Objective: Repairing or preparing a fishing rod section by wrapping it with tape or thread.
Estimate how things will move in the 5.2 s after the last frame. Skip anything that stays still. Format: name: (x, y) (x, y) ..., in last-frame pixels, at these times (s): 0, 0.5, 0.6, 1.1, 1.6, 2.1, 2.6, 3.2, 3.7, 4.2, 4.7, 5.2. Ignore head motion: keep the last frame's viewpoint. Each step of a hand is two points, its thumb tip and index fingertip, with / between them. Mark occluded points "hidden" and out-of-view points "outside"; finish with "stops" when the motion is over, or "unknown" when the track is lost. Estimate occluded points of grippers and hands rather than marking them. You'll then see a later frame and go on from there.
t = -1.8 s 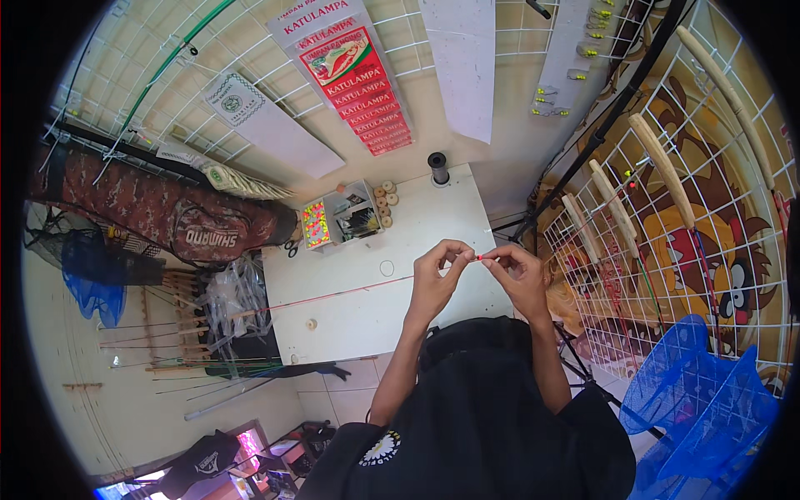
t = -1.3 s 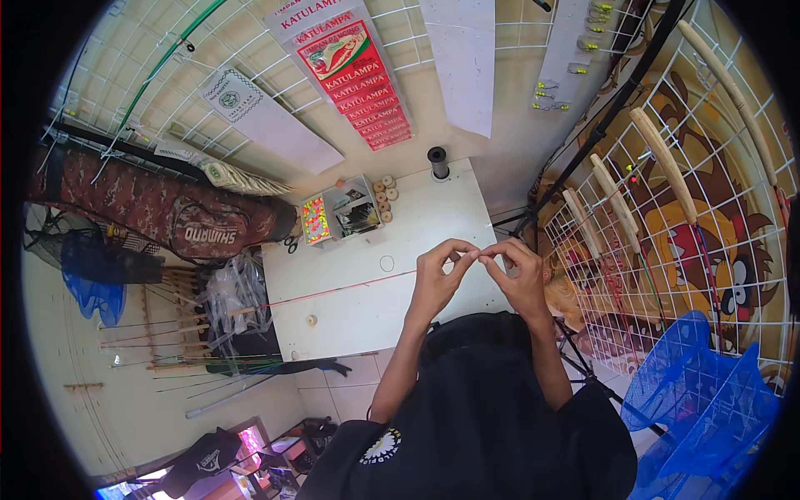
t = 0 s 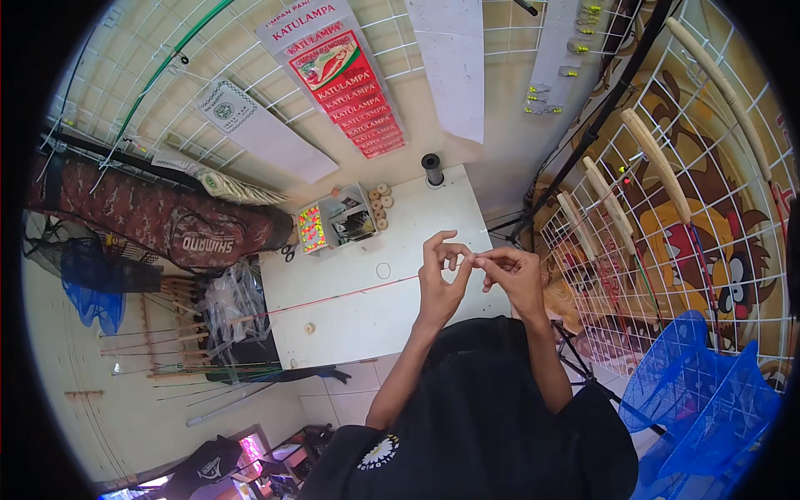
small red fishing float: (474, 260) (472, 260) (472, 261) (480, 261) (478, 261) (491, 270) (480, 259) (470, 282) (451, 260) (434, 251) (481, 255) (479, 258)
left hand: (471, 256)/(453, 234) (470, 256)/(453, 235) (472, 257)/(452, 234) (473, 259)/(457, 234) (469, 260)/(456, 236) (459, 259)/(449, 234) (471, 255)/(469, 239) (476, 257)/(475, 252) (422, 229)/(423, 229) (361, 224)/(362, 226) (343, 221)/(349, 221) (328, 238)/(330, 234)
right hand: (481, 261)/(475, 257) (482, 264)/(476, 263) (480, 265)/(475, 261) (480, 262)/(479, 258) (478, 263)/(478, 260) (495, 266)/(492, 265) (483, 264)/(482, 262) (477, 270)/(475, 266) (487, 264)/(483, 259) (499, 256)/(496, 254) (487, 256)/(486, 254) (486, 257)/(489, 255)

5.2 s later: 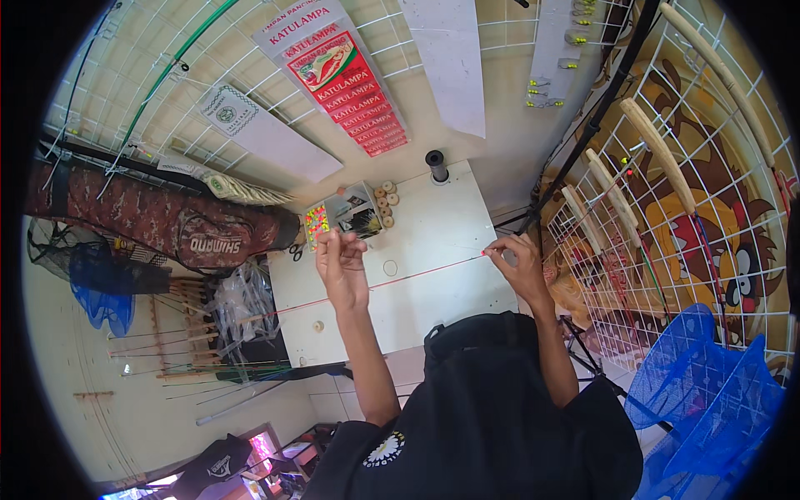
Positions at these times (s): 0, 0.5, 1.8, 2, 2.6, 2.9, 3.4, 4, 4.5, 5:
small red fishing float: (484, 254) (480, 257) (482, 237) (482, 237) (469, 222) (440, 239) (491, 237) (530, 236) (523, 245) (531, 240)
left hand: (332, 236)/(334, 232) (466, 254)/(460, 226) (468, 259)/(463, 245) (473, 252)/(470, 247) (425, 207)/(428, 209) (431, 212)/(432, 214) (433, 248)/(427, 229) (426, 261)/(420, 273) (416, 256)/(411, 269) (415, 251)/(411, 264)
right hand: (491, 252)/(494, 250) (485, 259)/(487, 257) (494, 265)/(494, 263) (500, 259)/(501, 258) (501, 238)/(508, 225) (444, 240)/(440, 240) (431, 264)/(431, 267) (527, 240)/(529, 228) (523, 245)/(522, 240) (528, 241)/(530, 235)

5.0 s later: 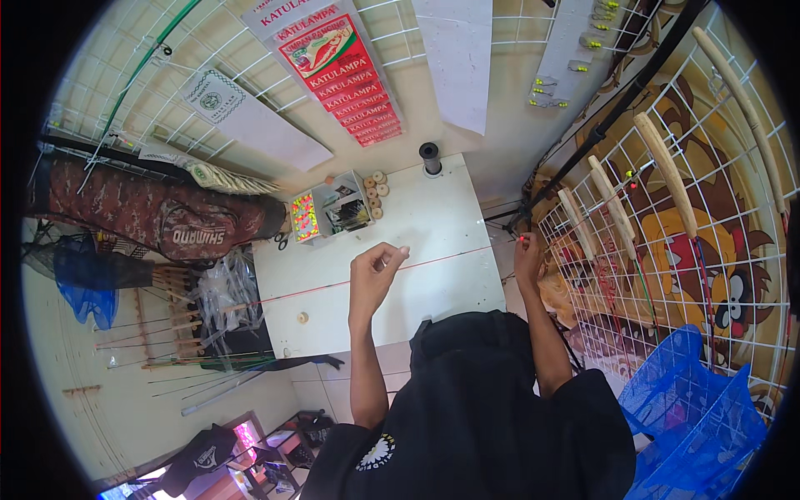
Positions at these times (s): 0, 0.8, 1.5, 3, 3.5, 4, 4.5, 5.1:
small red fishing float: (521, 239) (473, 243) (480, 249) (471, 258) (469, 266) (473, 278) (466, 273) (434, 245)
left hand: (405, 250)/(401, 262) (400, 243)/(400, 255) (345, 242)/(359, 237) (467, 253)/(466, 258) (467, 263)/(462, 266) (467, 266)/(463, 263) (466, 262)/(463, 258) (454, 244)/(448, 230)
right hand: (518, 239)/(522, 234) (473, 244)/(474, 235) (473, 245)/(477, 237) (477, 263)/(480, 259) (477, 262)/(479, 259) (476, 264)/(479, 259) (474, 262)/(476, 258) (470, 264)/(471, 259)

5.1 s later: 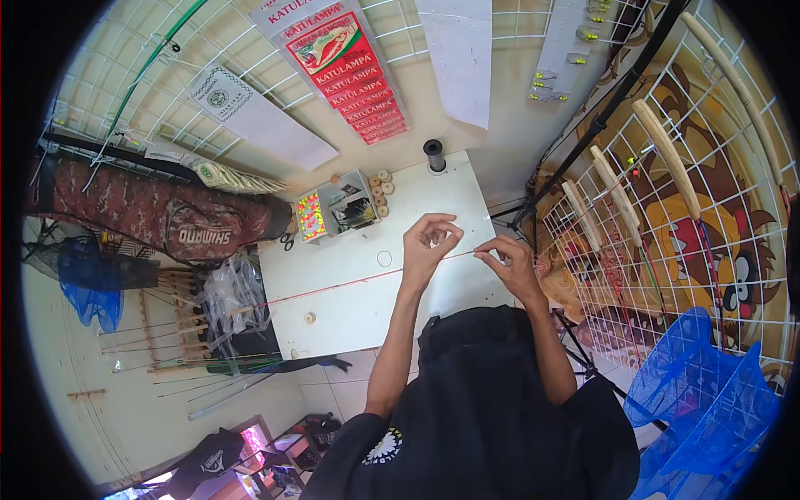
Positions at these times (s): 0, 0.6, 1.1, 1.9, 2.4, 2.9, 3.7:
small red fishing float: (441, 239) (472, 255) (488, 246) (473, 262) hidden hidden (499, 244)
left hand: (461, 236)/(455, 223) (383, 217)/(376, 210) (361, 229)/(353, 222) (455, 255)/(468, 230) (483, 258)/(490, 233) (484, 260)/(478, 255) (458, 260)/(458, 254)
right hand: (478, 256)/(479, 251) (483, 252)/(482, 249) (490, 249)/(492, 247) (479, 256)/(479, 253) (481, 261)/(482, 255) (488, 258)/(487, 254) (502, 245)/(504, 240)

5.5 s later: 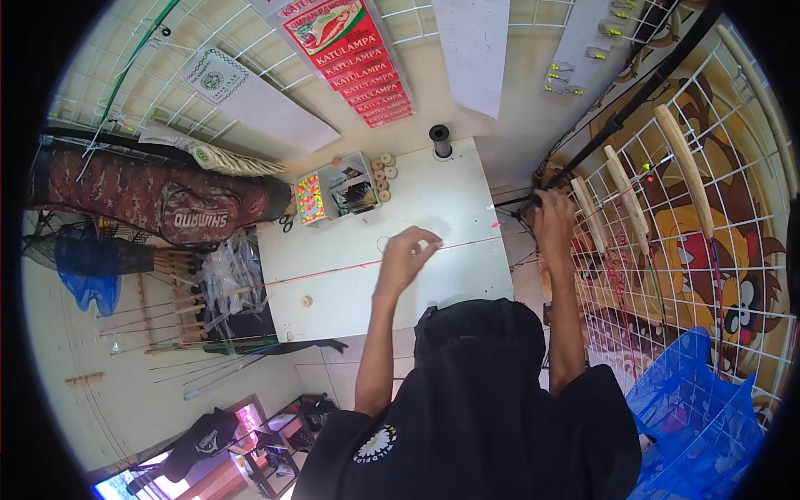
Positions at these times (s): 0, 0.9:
left hand: (439, 245)/(436, 241) (467, 255)/(466, 245)
right hand: (538, 207)/(538, 197) (511, 242)/(513, 240)

